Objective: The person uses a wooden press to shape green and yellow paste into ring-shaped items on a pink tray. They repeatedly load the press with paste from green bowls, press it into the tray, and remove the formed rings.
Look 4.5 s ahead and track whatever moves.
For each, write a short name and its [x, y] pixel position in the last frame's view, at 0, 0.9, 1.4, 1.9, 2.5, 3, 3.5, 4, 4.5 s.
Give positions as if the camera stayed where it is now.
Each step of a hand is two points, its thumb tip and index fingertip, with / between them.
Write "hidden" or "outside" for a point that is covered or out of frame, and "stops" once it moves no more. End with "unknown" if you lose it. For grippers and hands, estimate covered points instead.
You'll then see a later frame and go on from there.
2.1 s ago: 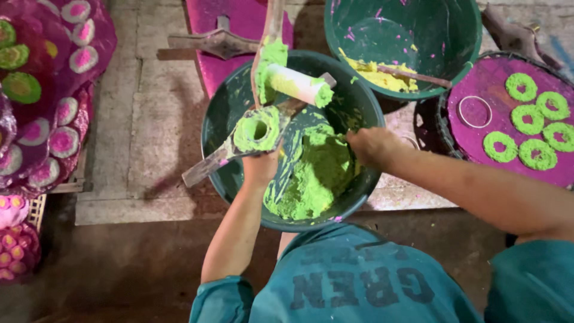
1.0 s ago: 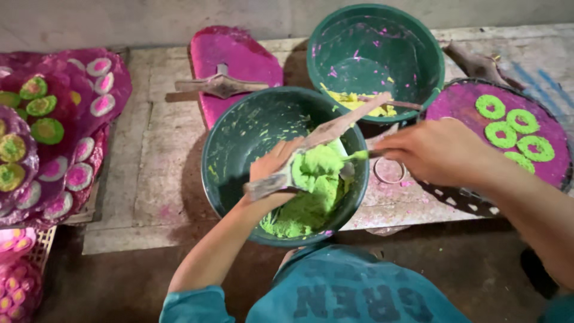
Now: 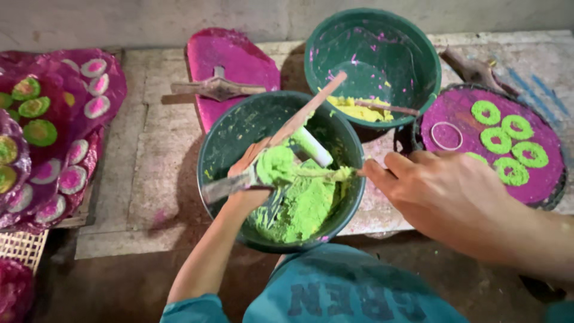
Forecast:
wooden press with green paste: [274, 160] [289, 167] [288, 157] [256, 128] [266, 124] [241, 105] [495, 186] outside outside
wooden spatula with green paste: [332, 173] [315, 177] [307, 165] [294, 156] [304, 157] [305, 173] [323, 201] stops
round pink tray with woven rim: [491, 145] [491, 145] [491, 145] [491, 145] [491, 145] [491, 145] [491, 145] [491, 145] [504, 150]
left hand: [292, 173]/[286, 149] [304, 172]/[299, 142] [294, 164]/[293, 136] [267, 142]/[246, 110] [288, 135]/[269, 109] [263, 136]/[257, 127] [461, 223]/[462, 194] [536, 211]/[538, 197] [458, 143]/[441, 123]
right hand: [384, 186]/[360, 162] [341, 185]/[327, 167] [328, 175]/[322, 160] [312, 175]/[303, 152] [321, 177]/[316, 160] [335, 195]/[322, 170] outside outside outside

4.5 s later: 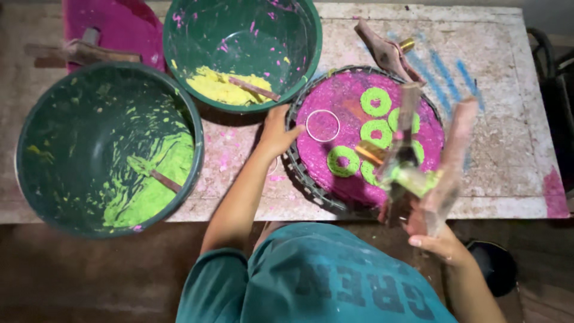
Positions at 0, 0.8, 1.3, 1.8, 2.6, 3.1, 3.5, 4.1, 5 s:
wooden press with green paste: [417, 175] [444, 163] [352, 171] [353, 145] [343, 136] [381, 161] [443, 170] [462, 184] [351, 108]
thin white ring mold: [323, 125] [325, 151] [310, 134] [310, 134] [310, 134] [310, 134] [327, 147] [345, 117] [334, 125]
left hand: [304, 126]/[289, 102] [324, 172]/[326, 167] [304, 97]/[352, 90] [288, 90]/[299, 89] [291, 79]/[299, 85] [322, 115]/[336, 107] [328, 184]/[327, 130] [344, 146]/[344, 91] [293, 51]/[305, 63]
right hand: [414, 245]/[396, 196] [422, 215]/[409, 181] [403, 200]/[358, 219] [393, 162]/[374, 183] [370, 152]/[365, 171] [418, 174]/[404, 200] [484, 204]/[428, 188] [495, 225]/[449, 212] [375, 121]/[377, 152]

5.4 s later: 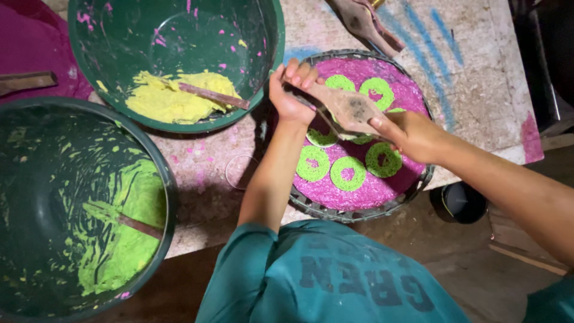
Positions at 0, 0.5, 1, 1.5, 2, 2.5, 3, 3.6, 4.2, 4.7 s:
wooden press with green paste: [348, 111] [339, 117] [441, 134] [453, 162] [465, 165] [351, 219] outside outside outside outside
wooden spatula with green paste: [130, 222] [130, 222] [130, 222] [130, 222] [130, 222] [130, 222] [130, 222] [130, 222] [115, 182] [119, 219]
thin white ring mold: [321, 131] [321, 131] [336, 130] [319, 98] [313, 93] [292, 96] stops
left hand: [283, 65]/[290, 78] [273, 64]/[283, 78] [341, 150]/[325, 101] [327, 113]/[314, 63] [321, 95]/[300, 65] [361, 247]/[378, 218] outside outside outside outside
right hand: [376, 120]/[384, 135] [364, 126]/[372, 148] [471, 175]/[429, 166] [468, 200]/[430, 191] [476, 209]/[444, 192] [389, 261]/[394, 213] outside outside [122, 208]/[117, 189] [120, 236]/[127, 229]

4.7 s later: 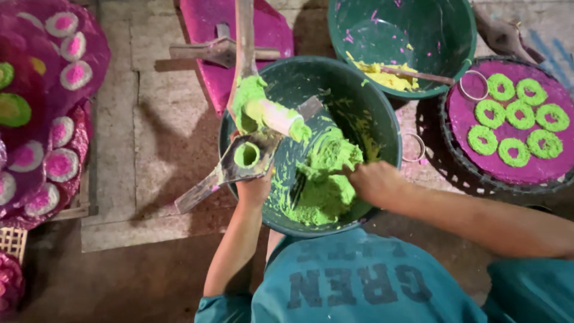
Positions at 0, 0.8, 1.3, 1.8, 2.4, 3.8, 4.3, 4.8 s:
wooden press with green paste: [248, 142] [254, 142] [315, 148] [295, 141] [305, 141] [272, 107] [279, 94] [319, 103]
wooden spatula with green paste: [341, 167] [343, 144] [367, 158] [350, 160] [330, 151] [367, 72] [361, 74] [324, 86]
left hand: [275, 156]/[251, 133] [276, 156]/[258, 137] [318, 161]/[309, 124] [307, 159]/[307, 127] [313, 154]/[307, 116] [257, 148]/[261, 132] [283, 140]/[287, 117] [333, 145]/[310, 89]
right hand: [362, 176]/[362, 172] [360, 154]/[360, 148] [404, 163]/[410, 167] [424, 187]/[405, 162] [390, 177]/[384, 166] [413, 103]/[403, 78] [392, 101]/[386, 79] [344, 123]/[343, 91]

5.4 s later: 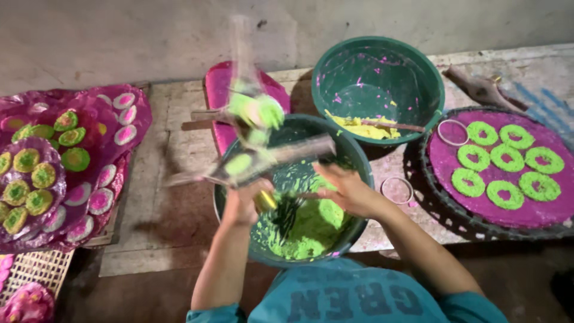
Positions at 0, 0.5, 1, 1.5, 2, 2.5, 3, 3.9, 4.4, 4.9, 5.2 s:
wooden press with green paste: [249, 148] [415, 217] [484, 222] [504, 209] [553, 194] [485, 207] [491, 193] [469, 179] [460, 192] outside outside
wooden spatula with green paste: [307, 195] [292, 209] stops
thin white ring mold: [453, 132] [453, 132] [453, 132] [453, 132] [453, 132] [453, 132] [453, 132] [453, 132] [453, 132] [457, 180] [415, 179]
round pink tray with woven rim: [502, 169] [502, 169] [502, 169] [511, 174] [489, 181] stops
left hand: [263, 188]/[258, 168] [447, 225]/[439, 203] [549, 230]/[558, 220] [526, 193]/[523, 166] [426, 181]/[420, 169] [482, 124]/[483, 117] [480, 109]/[493, 95] [445, 104]/[455, 105] [443, 114]/[460, 113] [486, 185]/[473, 144] [455, 181]/[432, 151]
right hand: [318, 193]/[310, 166] [555, 216]/[558, 190] outside outside outside outside/[537, 198] [569, 173]/[550, 200] [544, 148]/[533, 169] [534, 169]/[536, 197] outside outside

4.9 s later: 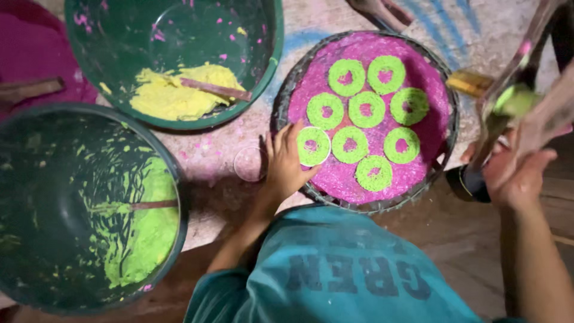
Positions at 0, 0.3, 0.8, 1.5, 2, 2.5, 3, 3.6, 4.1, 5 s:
wooden press with green paste: [516, 103] [493, 77] [457, 79] stops
wooden press with yellow paste: [381, 13] [381, 13] [381, 13] [314, 108] outside [29, 271] outside [9, 44] [15, 48] [69, 161]
wooden spatula with yellow paste: [215, 89] [215, 89] [215, 89] [215, 89] [215, 89] [215, 89] [185, 100] [223, 89] [193, 113] [202, 146]
thin white ring mold: [312, 146] [270, 150] [244, 171] [236, 175] [231, 178] stops
left hand: [320, 168]/[297, 124] [289, 166]/[252, 138] [263, 185]/[225, 166] [320, 202]/[302, 158] outside [14, 301]/[57, 263] [31, 97]/[35, 87] [39, 64]/[44, 57] [43, 65]/[46, 56] [84, 173]/[83, 140]
right hand: [557, 151]/[495, 124] [485, 101]/[520, 103] [411, 26]/[431, 5] [380, 127]/[370, 120] outside/[353, 292] [149, 218]/[143, 210] [150, 129]/[144, 111] [184, 101]/[175, 92] [142, 126]/[126, 118] [102, 230]/[68, 205]

